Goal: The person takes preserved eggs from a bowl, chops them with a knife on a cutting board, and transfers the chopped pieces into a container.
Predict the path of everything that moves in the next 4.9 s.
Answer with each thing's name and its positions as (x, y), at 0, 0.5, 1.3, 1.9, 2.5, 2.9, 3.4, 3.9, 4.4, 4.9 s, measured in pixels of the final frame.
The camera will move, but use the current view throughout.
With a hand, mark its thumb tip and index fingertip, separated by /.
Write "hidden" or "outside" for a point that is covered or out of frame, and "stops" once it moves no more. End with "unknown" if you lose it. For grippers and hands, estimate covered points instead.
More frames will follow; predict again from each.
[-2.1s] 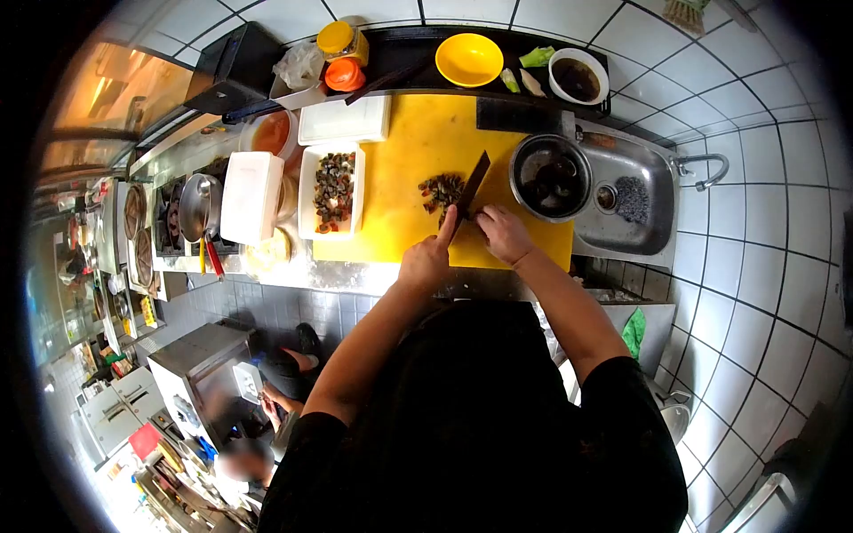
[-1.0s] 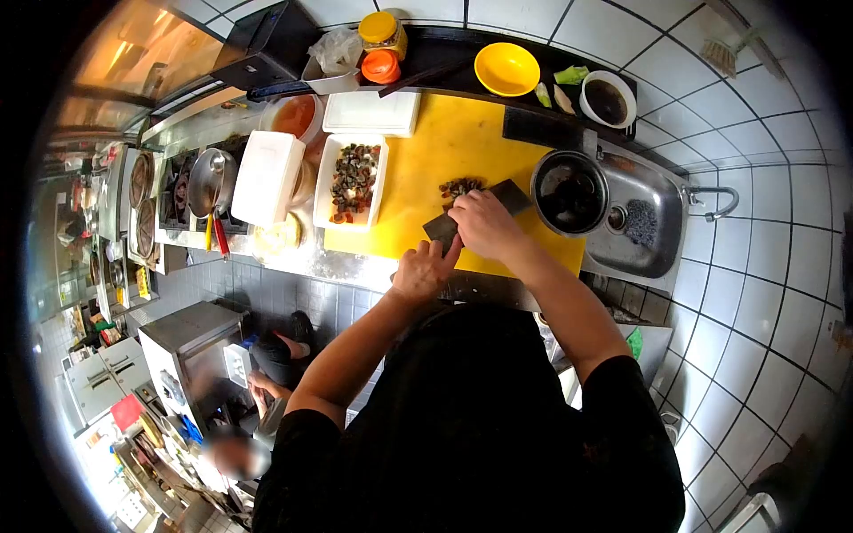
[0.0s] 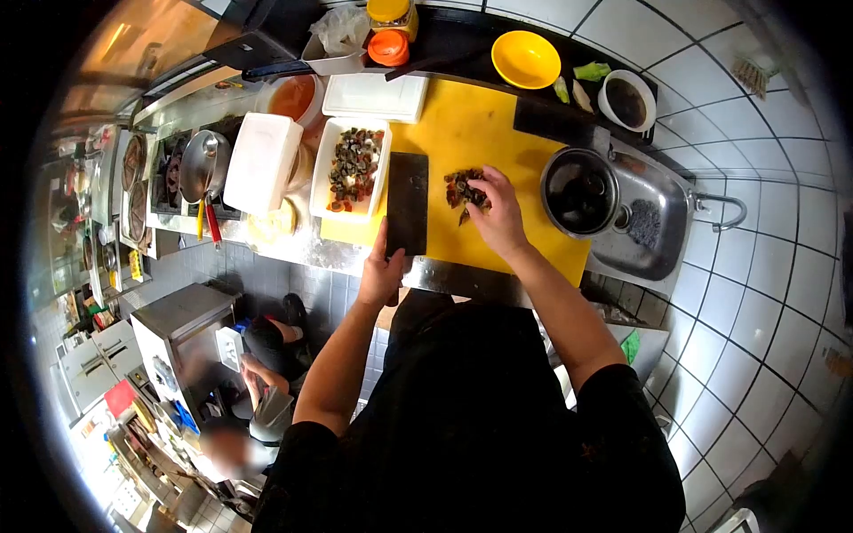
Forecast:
steel cleaver: (407, 204) (465, 196) (302, 176) (387, 179) (466, 208) (448, 208) (448, 202) (448, 204) (458, 208) (467, 207)
dark preserved egg: hidden hidden hidden hidden hidden (567, 198) (478, 192) (480, 194) (484, 196) (490, 198)
left hand: (402, 255)/(382, 220) (451, 246)/(440, 208) (324, 235)/(290, 206) (380, 247)/(363, 209) (439, 260)/(442, 221) (428, 267)/(423, 225) (425, 263)/(423, 222) (423, 260)/(423, 217) (432, 260)/(429, 217) (439, 260)/(438, 217)
right hand: (473, 205)/(472, 181) (454, 192)/(475, 160) (307, 163)/(305, 144) (454, 153)/(451, 141) (567, 215)/(561, 193) (563, 210)/(566, 187) (486, 207)/(470, 186) (481, 195)/(486, 182) (483, 199)/(486, 187) (488, 201)/(491, 187)

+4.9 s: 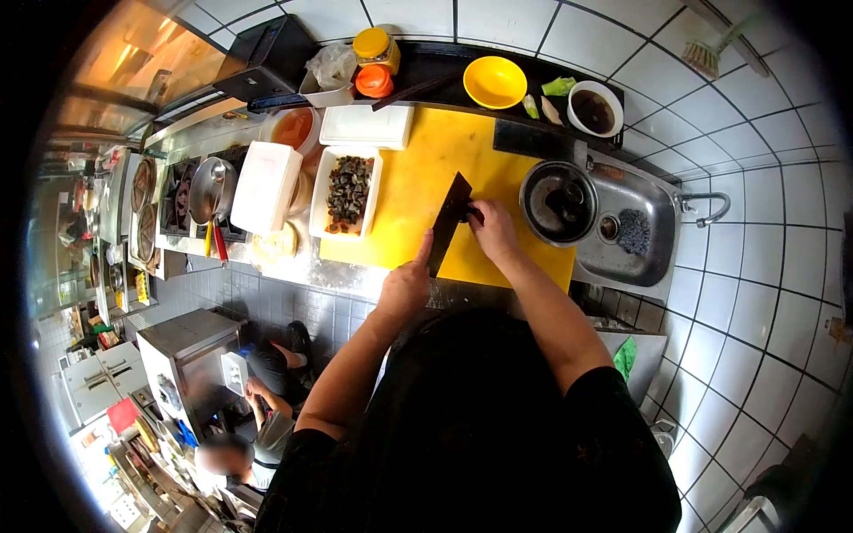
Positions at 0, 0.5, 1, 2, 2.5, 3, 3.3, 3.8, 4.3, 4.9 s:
steel cleaver: (449, 221) (464, 212) (465, 217) (444, 243) (441, 243) (408, 212) (426, 217) (439, 204) (438, 200) (446, 200)
dark preserved egg: (472, 213) (476, 213) (472, 213) (450, 219) (447, 217) (444, 204) stops
left hand: (426, 271)/(423, 231) (432, 273)/(441, 227) (431, 285)/(442, 240) (420, 293)/(441, 254) (418, 295)/(438, 254) (387, 286)/(390, 245) (400, 283)/(408, 244) (405, 275)/(419, 232) (408, 271)/(420, 227) (412, 269)/(425, 226)
right hand: (471, 216)/(473, 203) (474, 219)/(479, 202) (486, 213)/(496, 192) (453, 225)/(448, 214) (449, 220)/(448, 214) (460, 197)/(472, 194) (447, 203)/(461, 195) (443, 201)/(454, 193) (445, 205)/(457, 194) (456, 207)/(461, 200)

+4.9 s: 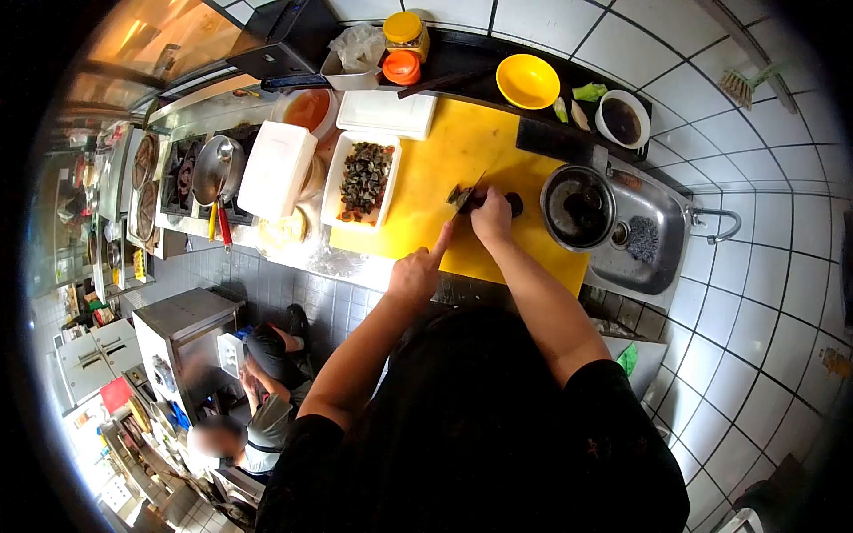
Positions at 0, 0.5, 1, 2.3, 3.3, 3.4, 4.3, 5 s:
steel cleaver: (468, 197) (465, 193) (479, 192) (481, 199) (495, 193) (493, 193) (495, 195) (477, 212)
left hand: (428, 265)/(445, 223) (424, 265)/(441, 221) (436, 268)/(453, 220) (443, 270)/(460, 226) (454, 261)/(473, 218) (453, 259)/(473, 217) (454, 255)/(470, 212) (452, 267)/(450, 224)
right hand: (475, 203)/(481, 197) (487, 206)/(490, 198) (508, 209)/(517, 200) (482, 206)/(499, 203) (485, 212)/(495, 208) (487, 212)/(496, 210) (500, 216)/(506, 207) (498, 207)/(499, 201)

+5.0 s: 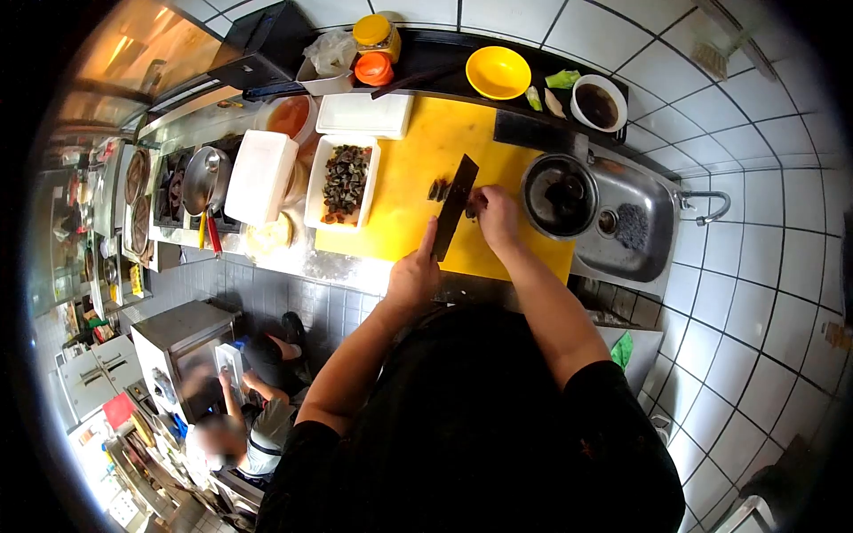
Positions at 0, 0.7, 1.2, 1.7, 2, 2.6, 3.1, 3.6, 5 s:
steel cleaver: (454, 205) (455, 215) (448, 220) (385, 208) (379, 210) (394, 202) (415, 184) (424, 167) (444, 165)
dark preserved egg: (448, 195) (442, 189) (442, 189) (437, 179) (429, 181) (429, 194) (428, 193) (430, 193) (445, 190)
left hand: (432, 261)/(428, 219) (429, 267)/(440, 234) (420, 276)/(429, 242) (372, 274)/(371, 246) (367, 279)/(364, 250) (380, 270)/(375, 238) (392, 263)/(396, 216) (403, 246)/(406, 196) (414, 243)/(424, 194)
right hand: (477, 200)/(478, 194) (474, 211)/(472, 210) (482, 188)/(477, 174) (418, 196)/(453, 166) (422, 189)/(432, 159) (433, 203)/(433, 183) (437, 203)/(431, 191) (441, 202)/(435, 193) (457, 200)/(464, 183)

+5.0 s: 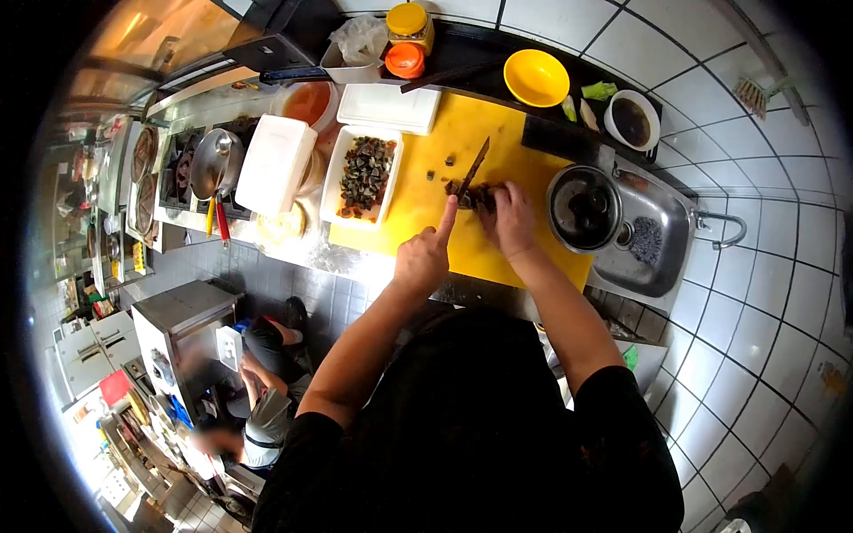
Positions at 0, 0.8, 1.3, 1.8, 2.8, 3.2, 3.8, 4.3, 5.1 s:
steel cleaver: (473, 169) (485, 172) (489, 175) (500, 175) (499, 182) (504, 185) (517, 186) (517, 192) (456, 194)
left hand: (436, 247)/(450, 197) (441, 247)/(460, 200) (443, 246)/(464, 199) (448, 245)/(473, 201) (455, 243)/(476, 201) (460, 248)/(482, 204) (470, 250)/(489, 204) (468, 252)/(481, 213) (423, 248)/(427, 221)
right hand: (483, 206)/(492, 189) (490, 218)/(486, 198) (500, 221)/(501, 199) (497, 223)/(499, 206) (496, 224)/(495, 217) (504, 229)/(502, 220) (506, 231)/(503, 221) (513, 244)/(510, 231) (498, 201)/(497, 176)

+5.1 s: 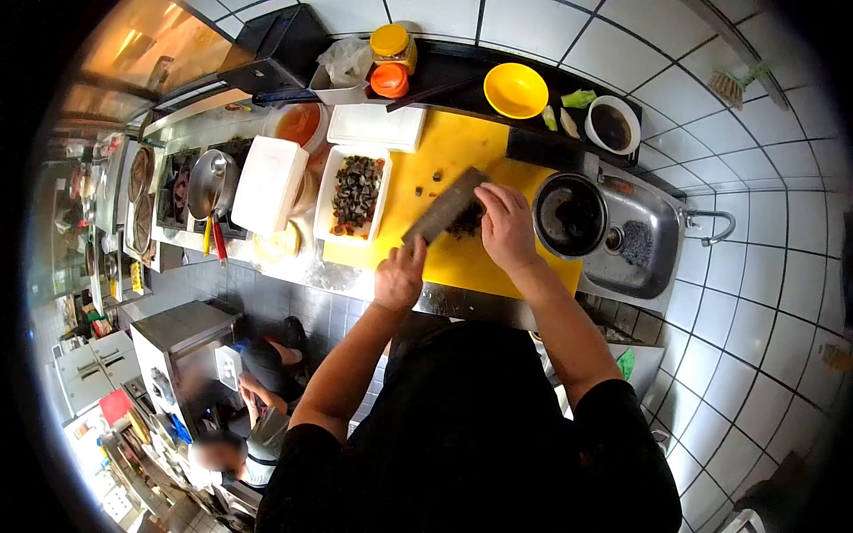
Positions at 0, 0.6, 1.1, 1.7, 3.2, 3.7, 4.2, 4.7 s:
steel cleaver: (444, 208) (447, 213) (441, 221) (383, 207) (454, 229) (446, 232) (437, 228) (443, 214)
dark preserved egg: hidden hidden hidden hidden hidden (544, 211) (493, 222) (452, 231)
left hand: (414, 262)/(417, 235) (426, 269)/(422, 238) (442, 268)/(420, 231) (394, 272)/(367, 236) (435, 280)/(430, 238) (432, 284)/(423, 243) (422, 281)/(415, 240) (414, 281)/(422, 239)
right hand: (483, 212)/(481, 188) (457, 244)/(493, 200) (441, 222)/(467, 185) (371, 212)/(374, 182) (552, 215)/(553, 207) (528, 216)/(544, 206) (485, 226)/(486, 219) (457, 232)/(471, 219)

